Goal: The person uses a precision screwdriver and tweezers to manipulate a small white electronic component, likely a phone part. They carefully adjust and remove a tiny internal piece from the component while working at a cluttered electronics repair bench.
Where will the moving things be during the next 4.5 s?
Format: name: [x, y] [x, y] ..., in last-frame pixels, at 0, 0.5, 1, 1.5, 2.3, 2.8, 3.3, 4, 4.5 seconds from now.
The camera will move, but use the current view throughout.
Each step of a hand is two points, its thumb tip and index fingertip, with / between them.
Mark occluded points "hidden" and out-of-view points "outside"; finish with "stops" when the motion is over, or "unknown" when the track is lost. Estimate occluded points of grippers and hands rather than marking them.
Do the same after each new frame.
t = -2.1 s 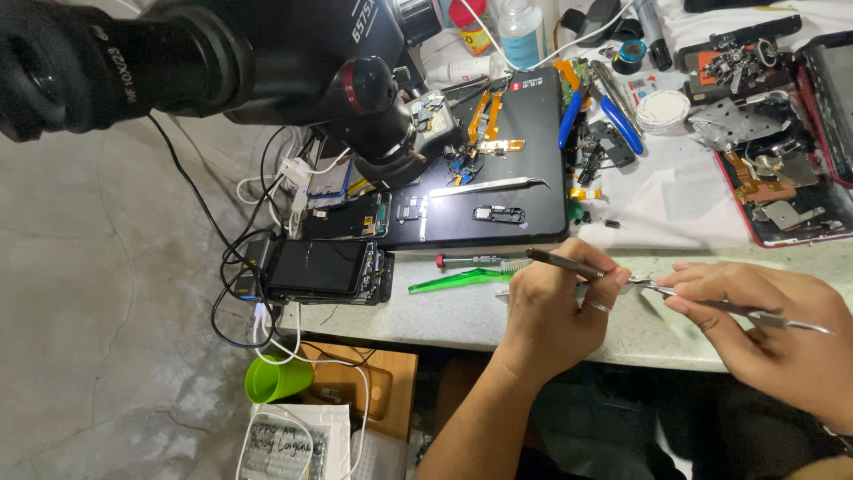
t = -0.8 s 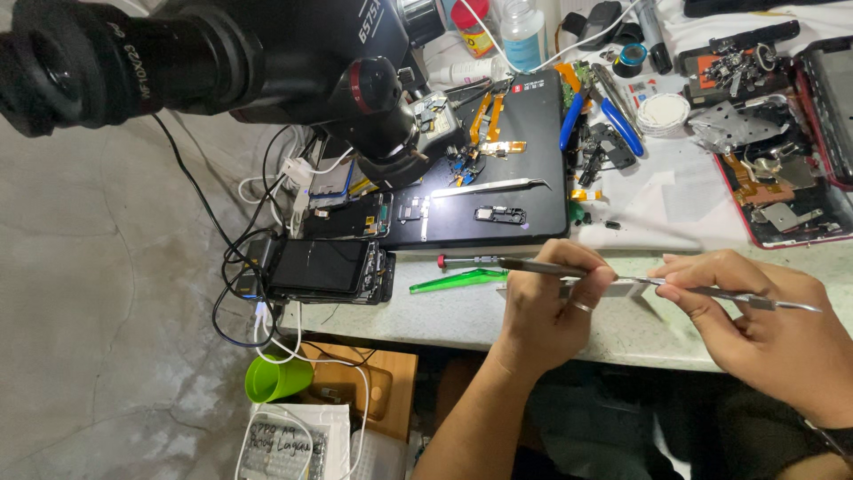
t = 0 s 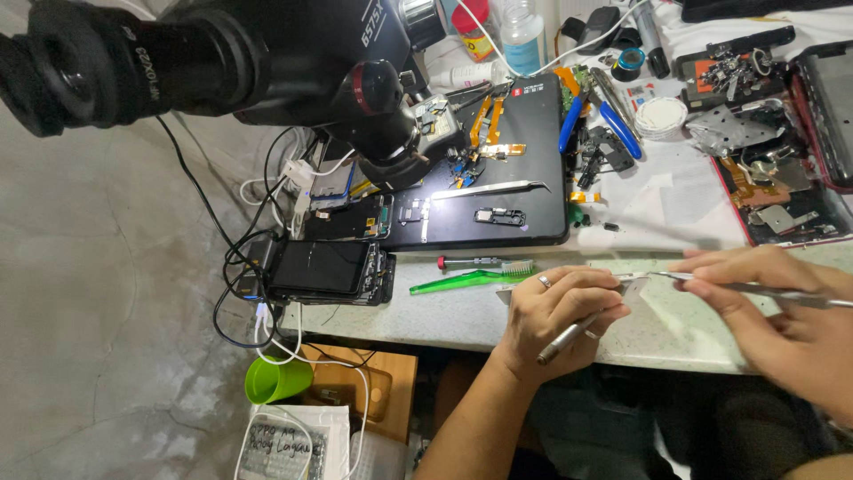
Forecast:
dark metal precision screwdriver: [570, 333] [572, 343] [575, 354] [575, 352] [597, 361] [580, 304] [575, 261] [576, 265] [569, 254]
long silver tweezer-like pry tool: [753, 289] [751, 305] [747, 301] [742, 298] [742, 291] [742, 286] [737, 292] [732, 280] [776, 255]
left hand: [629, 306]/[614, 300] [632, 308]/[616, 300] [623, 311]/[622, 305] [624, 311]/[622, 306] [640, 322]/[623, 315] [631, 287]/[618, 287] [628, 272]/[609, 271] [631, 273]/[611, 272] [625, 265]/[604, 264]
right hand: [700, 286]/[698, 272] [694, 300]/[689, 288] [696, 297]/[690, 285] [691, 293]/[688, 276] [686, 288]/[685, 275] [686, 283]/[685, 273] [683, 293]/[685, 280] [681, 288]/[687, 277] [736, 252]/[735, 253]

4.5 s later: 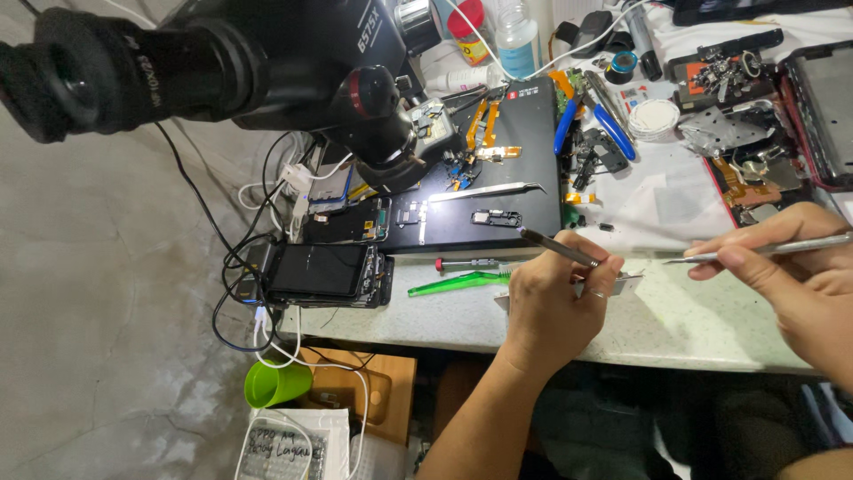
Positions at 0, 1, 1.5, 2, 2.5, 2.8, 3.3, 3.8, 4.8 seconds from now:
dark metal precision screwdriver: [564, 251] [566, 251] [569, 249] [531, 261] [554, 332] [551, 334] [553, 341] stops
long silver tweezer-like pry tool: [766, 249] [727, 282] [712, 269] [707, 260] [697, 262] [697, 261] [699, 258] stops
left hand: [619, 260]/[598, 260] [619, 258]/[598, 256] [621, 259]/[600, 258] [596, 264]/[584, 262] [612, 311]/[595, 301] [611, 309]/[594, 300] [614, 305]/[601, 299] stops
right hand: [727, 247]/[727, 248] [676, 288]/[677, 271] [662, 278]/[673, 269] [660, 274]/[671, 257] [656, 273]/[665, 257] [658, 271]/[668, 258] [650, 269]/[667, 261] stops

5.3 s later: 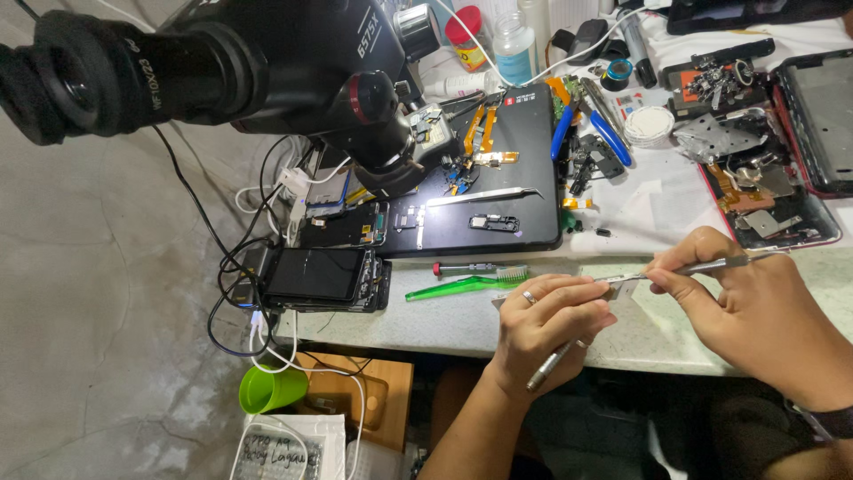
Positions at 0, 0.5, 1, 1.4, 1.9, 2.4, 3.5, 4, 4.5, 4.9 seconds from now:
dark metal precision screwdriver: [557, 355] [564, 296] [569, 311] [572, 333] [606, 338] [611, 317] [588, 335] [591, 339] [591, 345] [596, 348]
long silver tweezer-like pry tool: [704, 265] [702, 270] [704, 272] [710, 268] [713, 266] [731, 276] [745, 266] [748, 258] stops
thin silver-white phone frame: [566, 292] [567, 296] [572, 296] [572, 295] [577, 299] [596, 282] [607, 281] stops
left hand: [613, 316]/[603, 312] [613, 290]/[597, 289] [621, 291]/[605, 292] [625, 304]/[607, 298] [630, 308]/[624, 304] [651, 295]/[643, 291] [651, 306]/[634, 299] [655, 307]/[640, 299] [655, 309]/[641, 303] [648, 311]/[646, 305]
right hand: [656, 278]/[670, 272] [659, 283]/[673, 281] [661, 286]/[680, 288] [665, 283]/[681, 285] [667, 279]/[677, 267] [684, 278]/[696, 271] [699, 272]/[706, 269] stops

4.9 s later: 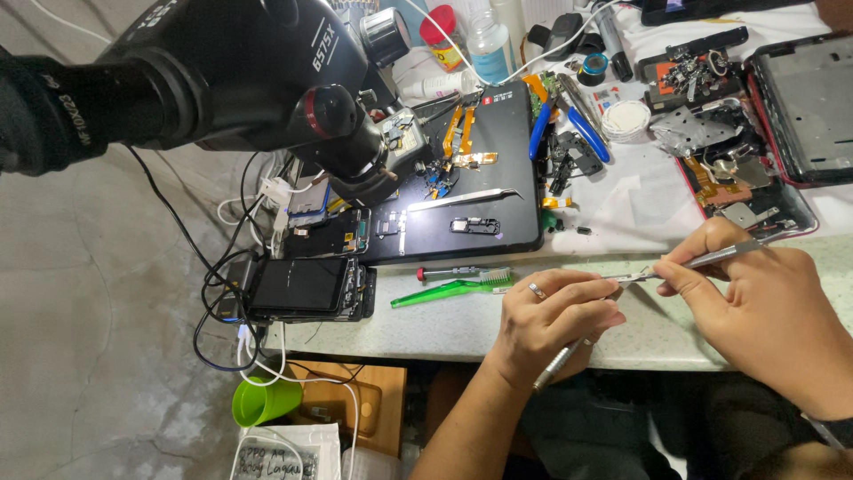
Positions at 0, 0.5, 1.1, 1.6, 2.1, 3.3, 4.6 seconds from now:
dark metal precision screwdriver: [566, 353] [584, 324] [576, 262] [576, 248] [577, 248] [574, 251] [561, 259]
long silver tweezer-like pry tool: [713, 256] [712, 260] [712, 259] [711, 257] [748, 257] [729, 271] [699, 266]
left hand: [616, 314]/[612, 309] [624, 303]/[622, 299] [621, 279]/[608, 267] [621, 272]/[602, 258] [622, 270]/[604, 258] [617, 272]/[599, 259] [605, 275]/[597, 268]
right hand: [670, 268]/[676, 263] [664, 268]/[676, 268] [670, 271]/[675, 265] [666, 268]/[677, 265] [689, 262]/[687, 262] [675, 275]/[675, 272] [656, 274]/[669, 267]

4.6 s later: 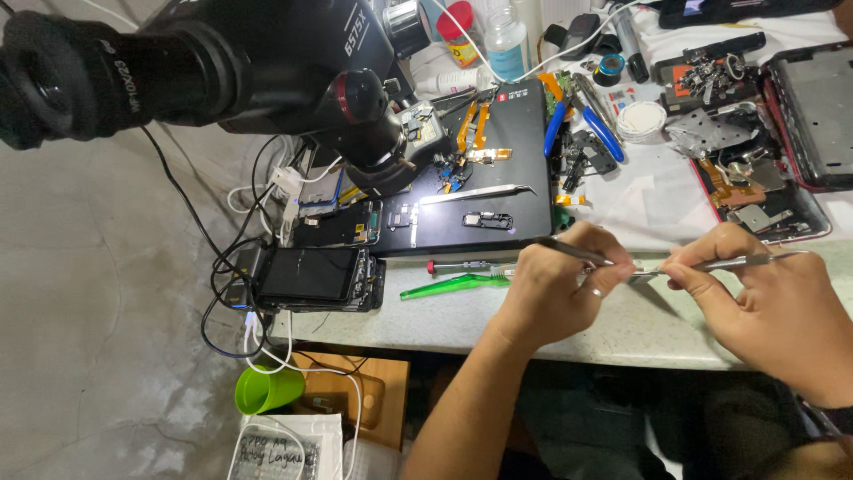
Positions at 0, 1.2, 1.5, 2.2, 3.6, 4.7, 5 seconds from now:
dark metal precision screwdriver: [581, 253] [575, 317] [579, 315] [586, 257] [584, 327] [598, 280] [600, 282]
long silver tweezer-like pry tool: [720, 265] [736, 262] [735, 262] [727, 265] [743, 252] [770, 278] [798, 285]
thin silver-white phone frame: [582, 277] [592, 273] [591, 273] [588, 277] [595, 273] stops
left hand: [626, 271]/[618, 263] [625, 298]/[617, 298] [624, 293]/[620, 294] [628, 271]/[614, 264] [637, 306]/[622, 297] [645, 280]/[632, 274] [647, 280]/[631, 273]
right hand: [675, 272]/[688, 265] [684, 268]/[696, 261] [684, 268]/[696, 261] [677, 274]/[695, 264] [688, 264]/[697, 268] [718, 268]/[721, 272] [755, 279]/[750, 285]

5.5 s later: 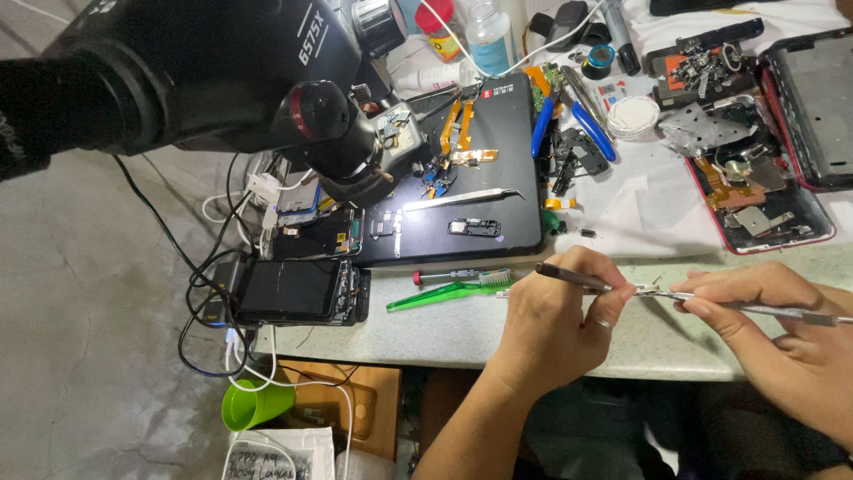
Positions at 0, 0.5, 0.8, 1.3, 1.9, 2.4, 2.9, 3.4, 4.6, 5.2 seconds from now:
dark metal precision screwdriver: [577, 279] [578, 279] [578, 279] [578, 282] [576, 287] [545, 298] [557, 359] [566, 359] [572, 291] [571, 328]
long silver tweezer-like pry tool: [760, 309] [761, 312] [758, 302] [752, 311] [751, 302] [748, 296] [749, 302] [752, 304] [747, 308] [738, 304]
left hand: [627, 292]/[611, 282] [629, 291]/[610, 281] [627, 289]/[609, 284] [627, 292]/[609, 284] [624, 295]/[606, 291] [605, 293]/[588, 287] [611, 331]/[592, 328] [617, 329]/[602, 327] [615, 299]/[603, 293] [612, 310]/[609, 316]
right hand: [702, 302]/[700, 291] [705, 305]/[701, 293] [717, 298]/[717, 286] [715, 301]/[716, 296] [706, 298]/[707, 293] [703, 295]/[704, 290] [698, 295]/[692, 285] [691, 295]/[688, 287] [688, 301]/[685, 293] [678, 300]/[686, 292]

